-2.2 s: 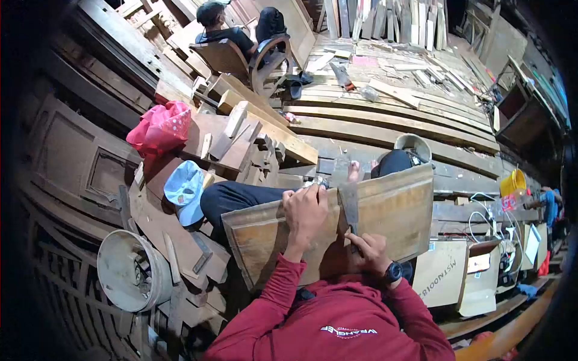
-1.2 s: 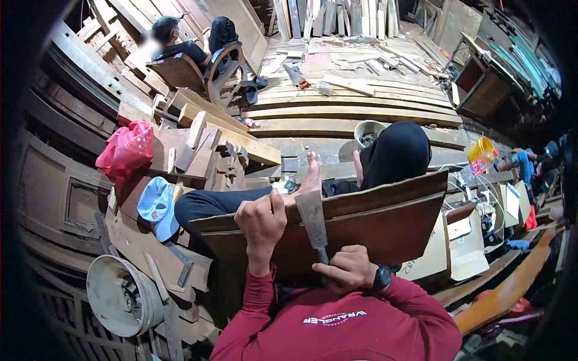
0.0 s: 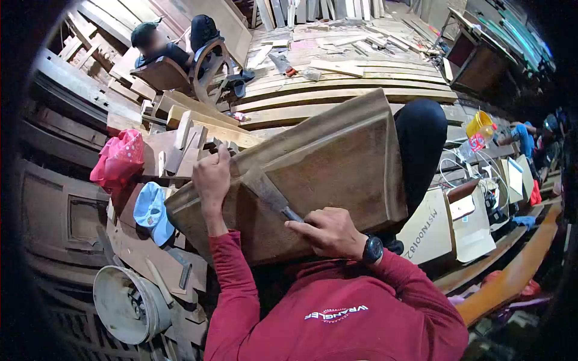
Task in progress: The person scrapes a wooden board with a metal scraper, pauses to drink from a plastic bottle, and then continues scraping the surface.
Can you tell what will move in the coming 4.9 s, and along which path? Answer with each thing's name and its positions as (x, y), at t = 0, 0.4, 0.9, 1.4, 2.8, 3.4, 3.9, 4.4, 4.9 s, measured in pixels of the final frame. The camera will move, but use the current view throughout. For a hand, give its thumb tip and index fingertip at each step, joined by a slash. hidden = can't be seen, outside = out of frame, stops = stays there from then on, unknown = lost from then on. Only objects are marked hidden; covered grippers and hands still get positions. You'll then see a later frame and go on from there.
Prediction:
rectangular wooden board: (294, 182) (271, 182) (261, 198) (257, 202) (258, 202) (257, 202) (258, 202) (257, 203) (249, 202)
metal scraper: (275, 198) (276, 194) (286, 198) (288, 197) (282, 202) (277, 190) (278, 197) stops
left hand: (222, 145)/(221, 163) (224, 143)/(221, 157) (237, 152)/(229, 162) (243, 151)/(234, 161) (244, 149)/(237, 161) (244, 150)/(237, 162) (244, 149)/(236, 162) (244, 149)/(237, 163) (157, 177)/(161, 179)
right hand: (306, 236)/(289, 223) (300, 223)/(286, 211) (301, 217)/(289, 206) (304, 216)/(288, 196) (297, 228)/(281, 216) (287, 219)/(276, 205) (283, 226)/(275, 214) stops

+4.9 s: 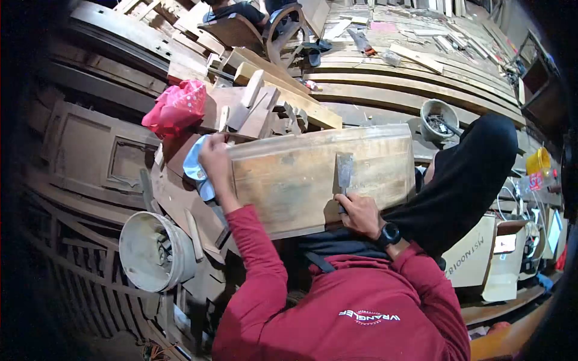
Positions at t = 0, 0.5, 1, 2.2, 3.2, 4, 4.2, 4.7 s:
rectangular wooden board: (318, 180) (332, 181) (332, 181) (324, 171) (316, 178) (319, 176) stops
metal scraper: (344, 179) (345, 180) (356, 178) (341, 188) (340, 191) (343, 191) stops
light blue cap: (196, 165) (205, 153) (215, 154) hidden (214, 162) stops
left hand: (220, 133)/(223, 136) (218, 156)/(214, 157) (227, 150)/(230, 152) (299, 117)/(285, 129) (305, 121)/(292, 129) (310, 122)/(298, 134) stops
right hand: (343, 214)/(338, 197) (339, 216)/(340, 200) (343, 210)/(347, 196) (342, 228)/(338, 212) (337, 228)/(334, 212) (340, 227)/(338, 211) (347, 223)/(343, 207) (342, 225)/(342, 209)

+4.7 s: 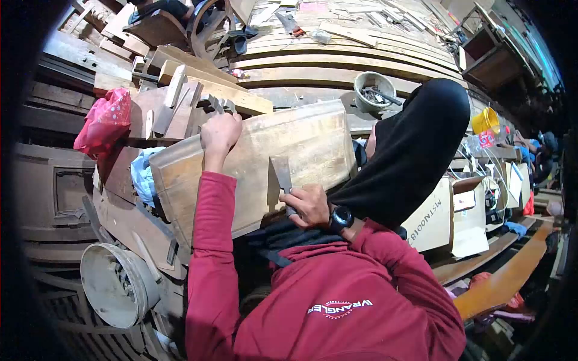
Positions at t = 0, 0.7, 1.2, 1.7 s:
metal scraper: (284, 180) (273, 172) (279, 169) (284, 173)
left hand: (235, 114)/(226, 127) (234, 115)/(227, 126) (253, 110)/(247, 124) (253, 109)/(248, 122)
right hand: (286, 216)/(283, 199) (269, 212)/(267, 194) (278, 206)/(274, 190) (283, 211)/(278, 195)

